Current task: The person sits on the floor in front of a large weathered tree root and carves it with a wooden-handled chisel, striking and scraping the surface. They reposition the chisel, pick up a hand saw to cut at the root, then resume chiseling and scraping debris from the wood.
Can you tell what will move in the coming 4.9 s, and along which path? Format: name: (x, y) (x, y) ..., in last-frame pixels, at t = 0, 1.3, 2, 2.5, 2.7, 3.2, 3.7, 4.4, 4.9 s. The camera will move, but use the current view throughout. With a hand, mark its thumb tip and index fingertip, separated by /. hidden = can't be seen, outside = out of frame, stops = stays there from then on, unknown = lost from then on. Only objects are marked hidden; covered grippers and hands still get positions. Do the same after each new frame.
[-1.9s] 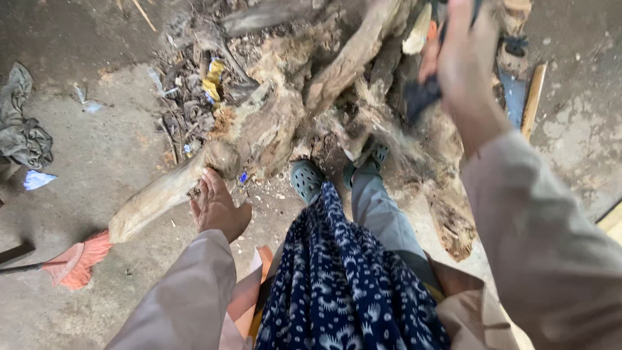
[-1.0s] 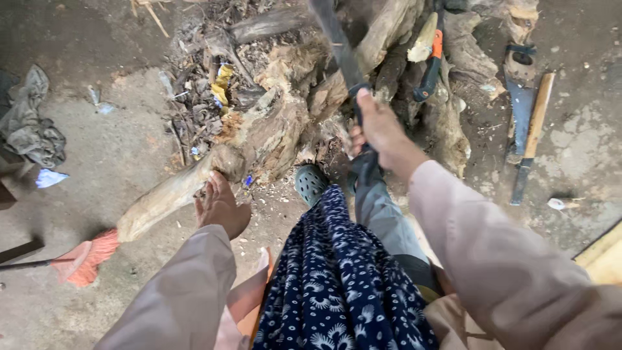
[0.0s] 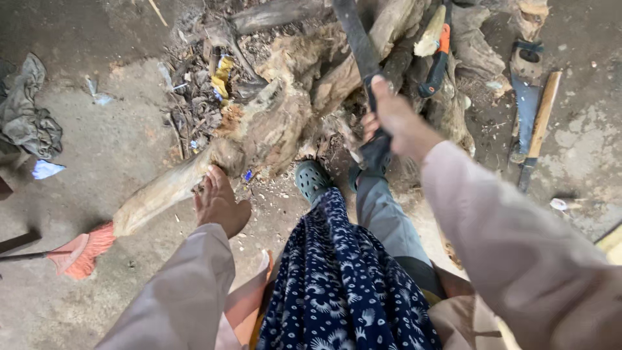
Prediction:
black-handled machete: (367, 64) (465, 17) (359, 68) (364, 69) (384, 54) (382, 58) (367, 65) (450, 16) (460, 17)
right hand: (380, 77)/(374, 100) (476, 10)/(443, 37) (369, 70)/(366, 83) (397, 61)/(383, 76) (400, 72)/(389, 97) (401, 78)/(388, 101) (382, 89)/(369, 106) (443, 42)/(419, 67) (458, 42)/(429, 68)

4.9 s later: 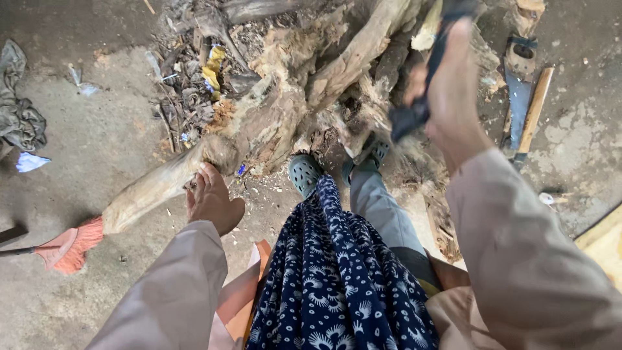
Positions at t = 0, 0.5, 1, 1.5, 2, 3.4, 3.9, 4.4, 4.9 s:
black-handled machete: (457, 12) (428, 21) (424, 24) (400, 39) (408, 45) (359, 79) (364, 83) (379, 63) (357, 48)
right hand: (454, 38)/(424, 64) (431, 45)/(410, 68) (431, 54)/(413, 80) (416, 66)/(396, 90) (428, 69)/(404, 97) (379, 97)/(362, 125) (384, 94)/(367, 121) (389, 94)/(399, 110) (361, 67)/(376, 55)

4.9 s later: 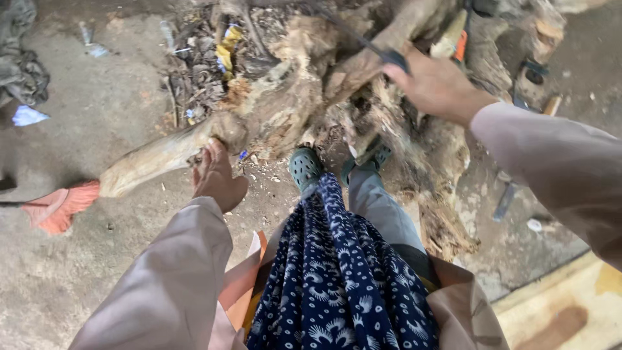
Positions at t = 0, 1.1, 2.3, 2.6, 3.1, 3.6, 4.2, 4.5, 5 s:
black-handled machete: (377, 51) (500, 24) (501, 33) (424, 71) (440, 62) (466, 48) (412, 62) (449, 41) (453, 36)
left hand: (244, 180)/(209, 141) (241, 189)/(212, 149) (235, 184)/(205, 147) stops
right hand: (378, 69)/(394, 60) (520, 59)/(491, 82) (478, 63)/(457, 86) (443, 91)/(431, 119) (454, 82)/(437, 111) (461, 72)/(439, 97) (413, 66)/(400, 83) (446, 61)/(428, 83) (442, 57)/(424, 76)

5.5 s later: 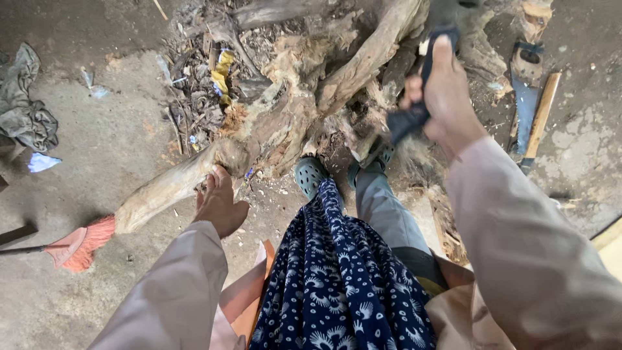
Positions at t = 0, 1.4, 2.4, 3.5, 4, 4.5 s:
black-handled machete: (442, 25) (358, 75) (358, 73) (356, 80) (356, 93) (359, 102)
right hand: (435, 48)/(417, 71) (374, 85)/(367, 97) (363, 71)/(359, 87) (366, 87)/(360, 104) (370, 105)/(357, 122) (371, 115)/(361, 135)

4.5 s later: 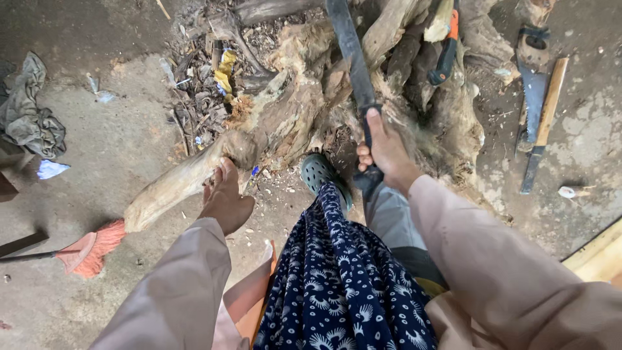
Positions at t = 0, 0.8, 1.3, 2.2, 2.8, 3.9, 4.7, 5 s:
black-handled machete: (364, 93) (459, 6) (452, 0) outside (402, 21) (365, 39) (383, 23) (334, 45)
left hand: (248, 200)/(223, 160) (245, 200)/(217, 163) (251, 200)/(219, 169) (261, 193)/(227, 166) (276, 191)/(233, 167) (276, 182)/(236, 164) (272, 180)/(228, 163) (270, 180)/(227, 164)
right hand: (377, 106)/(368, 127) (429, 27)/(426, 49) (449, 56)/(466, 50) (455, 11)/(478, 17) (418, 31)/(443, 37) (402, 50)/(409, 47) (401, 32)/(423, 25) (391, 53)/(402, 43)

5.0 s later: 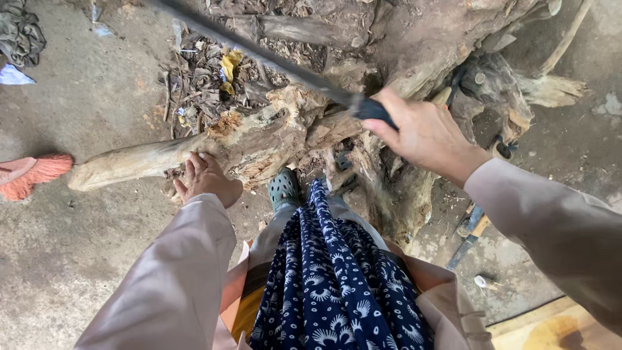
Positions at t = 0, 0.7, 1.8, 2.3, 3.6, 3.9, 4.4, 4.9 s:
black-handled machete: (335, 93) (390, 92) (404, 94) (395, 105) (441, 111) (439, 118) (420, 120) (429, 112)
left hand: (235, 181)/(200, 151) (237, 188)/(205, 154) (230, 191)/(195, 156) (228, 192)/(190, 160) (231, 184)/(203, 145) (229, 189)/(204, 148) (228, 214)/(194, 173) (233, 205)/(201, 162)
right hand: (379, 123)/(393, 116) (392, 100)/(412, 105) (412, 108)/(431, 116) (407, 116)/(405, 140) (432, 135)/(433, 147) (435, 135)/(432, 146) (407, 140)/(404, 148) (416, 130)/(412, 135)

